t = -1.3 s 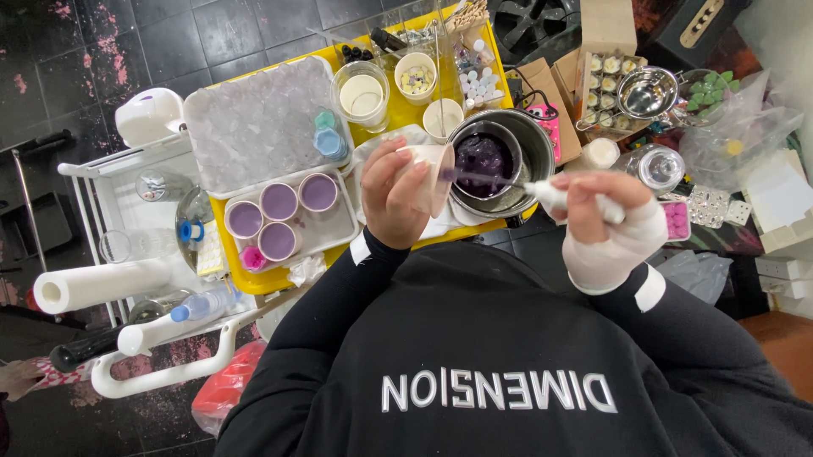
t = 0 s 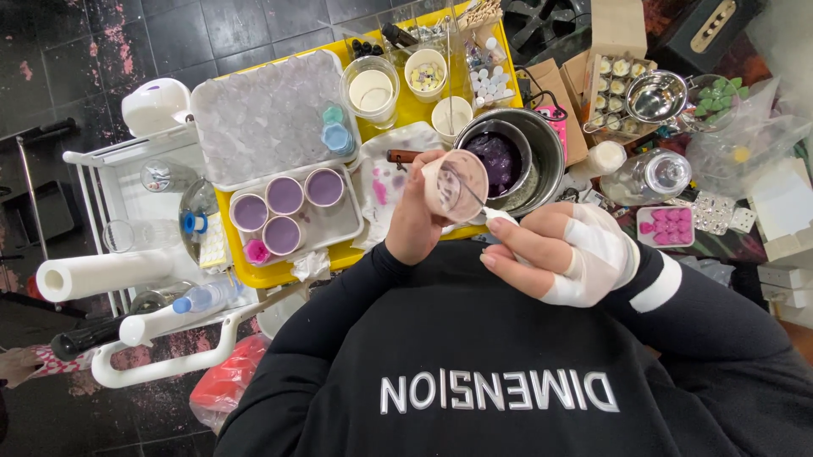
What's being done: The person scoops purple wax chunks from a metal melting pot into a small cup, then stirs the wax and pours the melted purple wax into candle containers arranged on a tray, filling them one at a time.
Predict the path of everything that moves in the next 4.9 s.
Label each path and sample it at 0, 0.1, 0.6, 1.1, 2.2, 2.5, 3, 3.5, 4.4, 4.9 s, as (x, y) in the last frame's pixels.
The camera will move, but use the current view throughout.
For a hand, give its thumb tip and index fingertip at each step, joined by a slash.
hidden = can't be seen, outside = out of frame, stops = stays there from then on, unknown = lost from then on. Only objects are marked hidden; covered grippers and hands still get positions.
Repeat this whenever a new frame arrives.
pale pink paper cup: (453, 185) (454, 183) (442, 192) (440, 187) (422, 187) (423, 190) (420, 200) (422, 197) (434, 199) (439, 198)
white-handled metal stirring spoon: (493, 215) (492, 213) (510, 211) (484, 216) (464, 238) (471, 221) (471, 228) (484, 206) (495, 219) (508, 208)
left hand: (411, 167)/(442, 153) (410, 167)/(443, 155) (404, 177)/(432, 159) (408, 197)/(417, 161) (378, 163)/(411, 152) (378, 162)/(414, 155) (377, 164)/(417, 165) (379, 167)/(416, 164) (398, 164)/(433, 165) (402, 163)/(436, 164)
right hand: (496, 248)/(491, 251) (496, 246)/(489, 250) (535, 224)/(541, 214) (492, 251)/(482, 249) (471, 274)/(465, 283) (488, 263)/(476, 265) (501, 262)/(483, 263) (508, 233)/(496, 241) (512, 238)/(516, 240) (527, 229)/(535, 232)

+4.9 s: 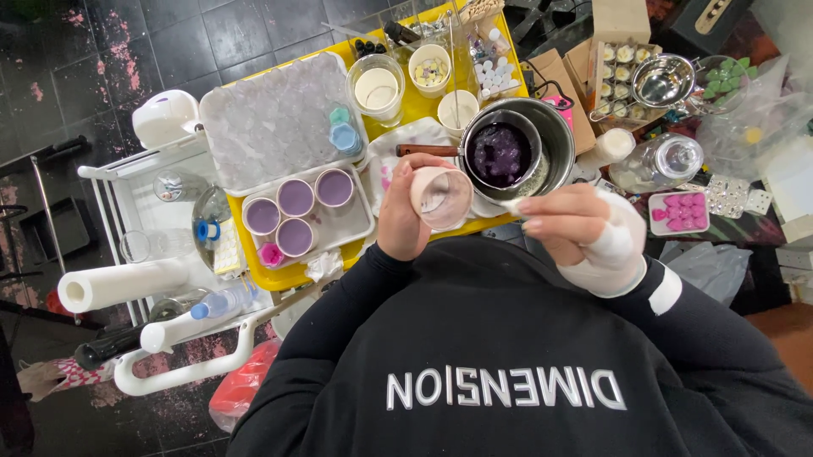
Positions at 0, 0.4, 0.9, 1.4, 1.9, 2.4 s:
white-handled metal stirring spoon: (509, 204) (518, 200) (524, 195) (511, 202) (499, 205) (489, 203)
right hand: (529, 224)/(538, 227) (535, 220)/(543, 225) (546, 208)/(557, 210) (534, 214)/(543, 214) (521, 198)/(524, 193) (516, 203)/(517, 196)

